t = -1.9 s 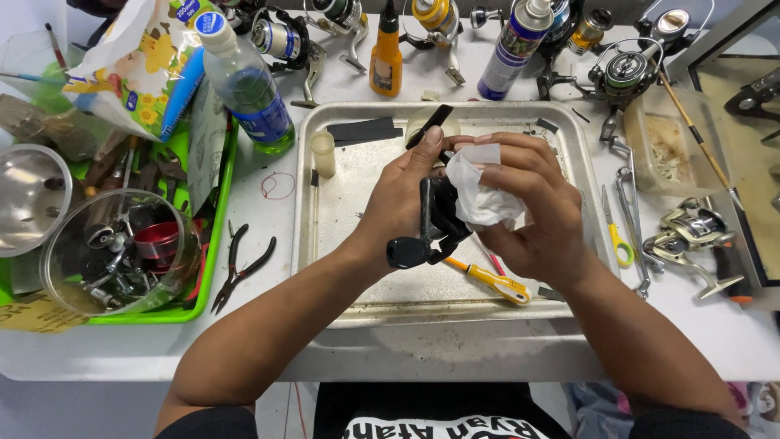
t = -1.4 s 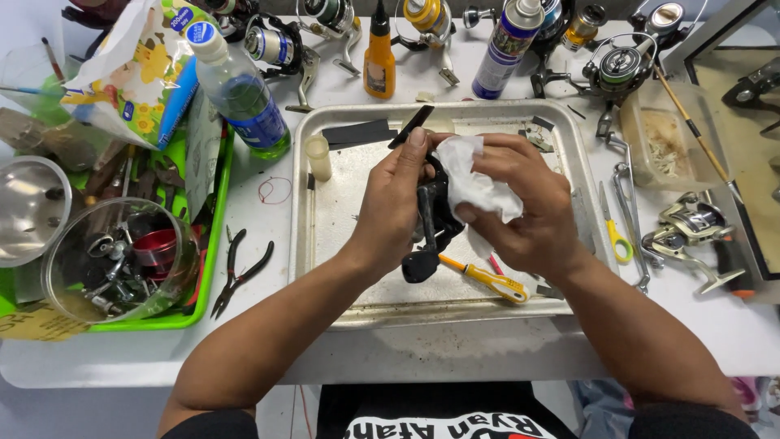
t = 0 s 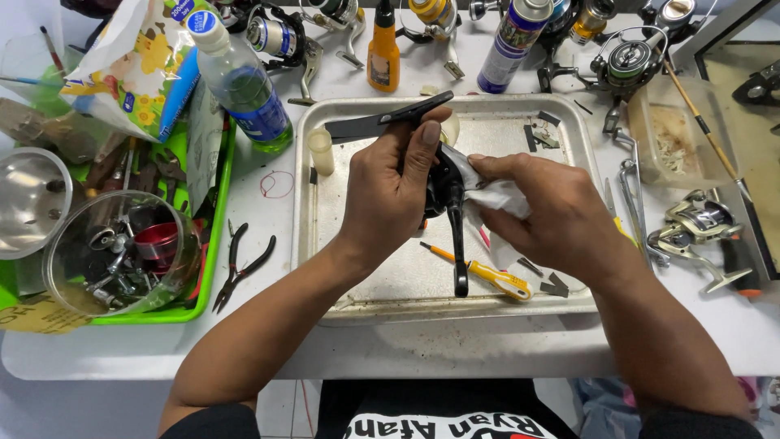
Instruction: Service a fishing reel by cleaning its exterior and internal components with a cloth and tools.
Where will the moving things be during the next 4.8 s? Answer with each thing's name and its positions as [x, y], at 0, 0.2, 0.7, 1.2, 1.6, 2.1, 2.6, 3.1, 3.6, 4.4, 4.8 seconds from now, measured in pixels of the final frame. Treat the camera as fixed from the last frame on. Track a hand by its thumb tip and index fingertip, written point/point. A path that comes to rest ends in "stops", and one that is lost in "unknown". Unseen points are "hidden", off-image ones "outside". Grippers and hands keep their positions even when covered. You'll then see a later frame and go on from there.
black and silver spinning reel: [439, 183] [446, 190] [454, 208] [461, 216] [461, 215] [447, 211] [443, 225] [442, 232] [432, 216] [421, 178] [432, 169]
white wiping cloth: [497, 199] [504, 214] [492, 206] [499, 236] [526, 223] [484, 255] [472, 226] [474, 226] [457, 219] [465, 199] [454, 202]
left hand: [432, 132]/[450, 116] [443, 141]/[461, 128] [459, 161]/[461, 173] [481, 184]/[489, 150] [472, 171]/[485, 136] [461, 158]/[452, 180] [464, 169]/[452, 198] [464, 179]/[452, 212] [451, 149]/[441, 187] [401, 95]/[444, 102] [414, 115]/[435, 89]
right hand: [473, 208]/[479, 165] [476, 223]/[486, 174] [460, 190]/[490, 171] [456, 226]/[450, 170] [492, 203]/[485, 177] [450, 243]/[441, 215] [469, 225]/[437, 229] [457, 231]/[438, 234] [476, 220]/[440, 197] [484, 207]/[477, 186] [477, 215]/[484, 156]

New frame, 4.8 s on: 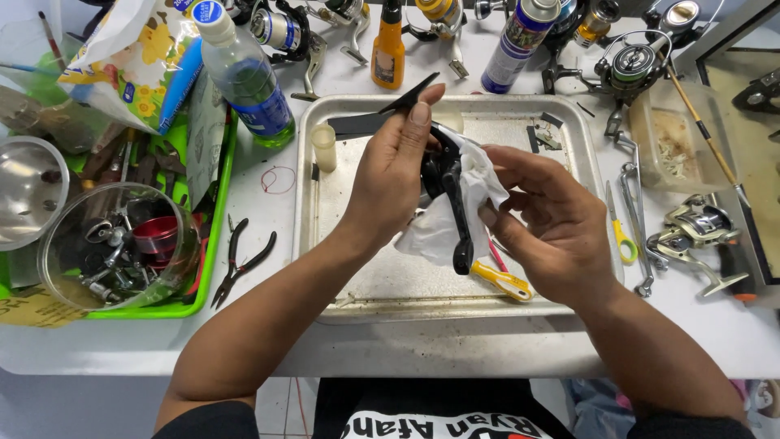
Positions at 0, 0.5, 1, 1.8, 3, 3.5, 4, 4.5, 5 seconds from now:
black and silver spinning reel: [439, 167] [447, 167] [443, 198] [455, 200] [455, 167] [452, 164] [448, 155] [452, 159] [464, 173]
white wiping cloth: [461, 201] [476, 184] [443, 238] [444, 248] [473, 185] [506, 197] [484, 197] [472, 221] [537, 176]
left hand: [423, 112]/[443, 86] [434, 127]/[439, 91] [457, 155]/[440, 192] [470, 165]/[493, 153] [438, 131]/[450, 99] [439, 131]/[437, 139] [436, 140]/[432, 86] [437, 134]/[434, 76] [448, 131]/[460, 94]
right hand: [484, 215]/[492, 155] [483, 182]/[487, 156] [462, 227]/[442, 207] [476, 214]/[448, 215] [484, 167]/[491, 173] [507, 177]/[488, 145] [496, 195]/[480, 214] [455, 240]/[437, 236] [514, 165]/[532, 151]

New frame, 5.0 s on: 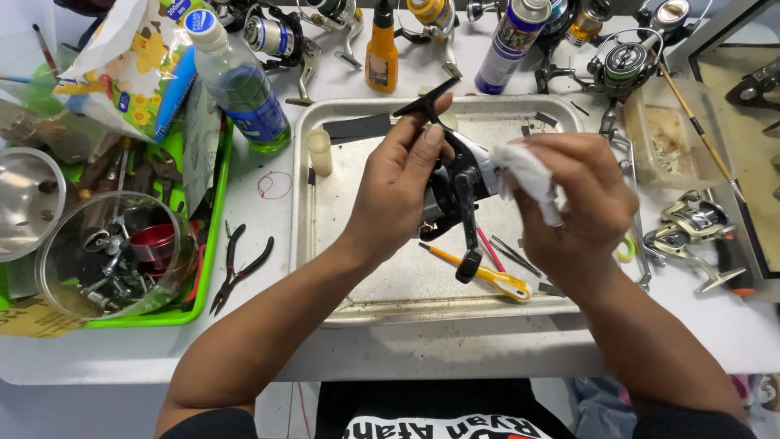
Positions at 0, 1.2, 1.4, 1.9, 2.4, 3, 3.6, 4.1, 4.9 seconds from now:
black and silver spinning reel: [456, 176] [427, 166] [440, 170] [444, 191] [419, 164] [437, 171] [420, 171] [463, 200] [451, 192]
white wiping cloth: [526, 177] [476, 198] [493, 186] [494, 185] [477, 211] [472, 213] [522, 200] [513, 186] [470, 227]
left hand: [438, 134]/[450, 97] [408, 127]/[431, 129] [428, 125]/[458, 117] [444, 147]/[480, 138] [397, 113]/[433, 81] [411, 136]/[410, 94] [403, 125]/[441, 91] [448, 168]/[453, 103] [446, 176]/[470, 92]
right hand: [504, 166]/[521, 152] [462, 207]/[460, 168] [493, 177]/[478, 154] [491, 185]/[479, 155] [481, 222]/[466, 195] [457, 214]/[471, 180] [519, 216]/[509, 196] [477, 242]/[475, 135] [426, 248]/[446, 186]

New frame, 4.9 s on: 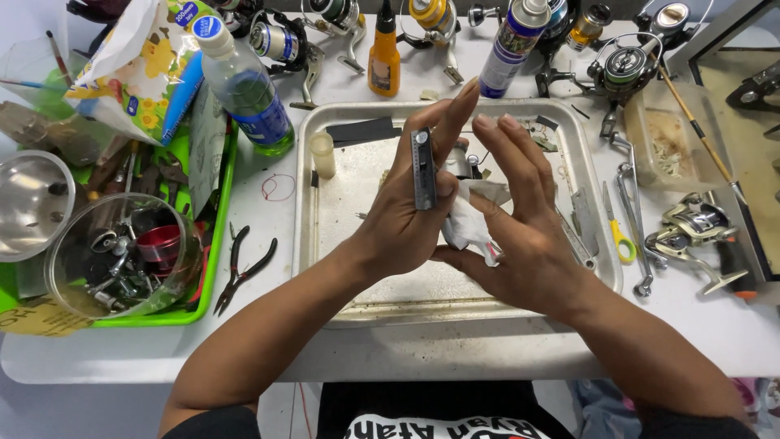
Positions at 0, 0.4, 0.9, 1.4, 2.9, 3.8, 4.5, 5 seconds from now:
black and silver spinning reel: [451, 193] [436, 180] [447, 196] [431, 190] [432, 182] [446, 191] [459, 204] [452, 204]
white wiping cloth: [470, 228] [480, 227] [470, 249] [488, 221] [506, 204] [497, 202] [497, 212] [488, 208]
left hand: [446, 177]/[470, 95] [399, 159]/[419, 63] [458, 220]/[472, 136] [369, 160]/[390, 70] [365, 139]/[380, 70] [425, 172]/[430, 90] [477, 191]/[475, 107] [473, 180]/[473, 102]
right hand: [426, 248]/[446, 188] [494, 249]/[471, 221] [450, 251]/[454, 225] [483, 216]/[475, 200] [470, 198]/[491, 191] [496, 204]/[489, 187] [498, 207]/[488, 201] [482, 209]/[480, 201]

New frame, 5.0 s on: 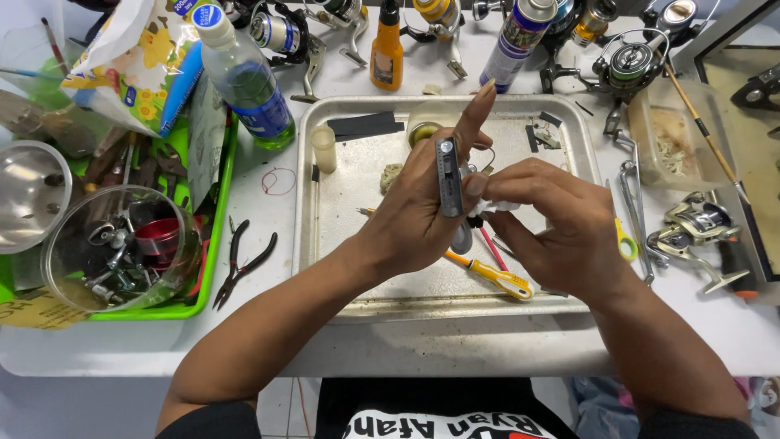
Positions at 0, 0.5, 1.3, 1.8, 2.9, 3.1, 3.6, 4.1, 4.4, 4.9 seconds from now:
black and silver spinning reel: [458, 201] [467, 206] [442, 184] [436, 182] [456, 206] [472, 229] [476, 226] [456, 204] [414, 157] [430, 175]
white wiping cloth: [494, 205] [497, 214] [503, 198] [527, 171] [475, 202] [484, 209] [506, 224] [500, 215] [521, 192] [451, 224]
left hand: [480, 177]/[481, 96] [490, 191]/[494, 105] [393, 130]/[408, 57] [372, 111]/[409, 54] [438, 211]/[457, 109] [494, 246]/[524, 153] [477, 267]/[513, 152] [409, 189]/[439, 91] [338, 95]/[413, 67] [381, 127]/[440, 116]
right hand: [487, 206]/[487, 198] [491, 210]/[479, 206] [489, 202]/[502, 190] [542, 163]/[565, 151] [490, 216]/[478, 204] [485, 234]/[486, 228] [508, 226]/[497, 215] [505, 208]/[493, 193] [524, 183]/[532, 166] [463, 207]/[465, 190]

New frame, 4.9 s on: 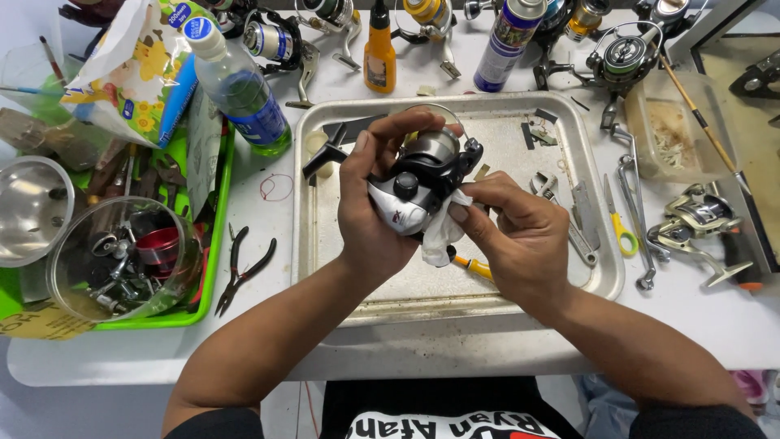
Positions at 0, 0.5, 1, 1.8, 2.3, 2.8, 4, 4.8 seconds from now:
white wiping cloth: [444, 229] [473, 221] [452, 221] [463, 197] [512, 189] [479, 198] [439, 204] [472, 204]
left hand: [367, 137]/[424, 124] [361, 147]/[419, 154] [371, 148]/[422, 137] [377, 142]/[430, 140] [381, 137]/[430, 132] [380, 143]/[430, 136] [395, 157]/[433, 137] [393, 161]/[433, 139]
right hand: [455, 211]/[456, 195] [477, 204]/[467, 194] [464, 216]/[460, 193] [482, 190]/[468, 174] [477, 175]/[494, 185] [490, 179]/[475, 174] [450, 209]/[436, 191] [498, 181]/[476, 169]

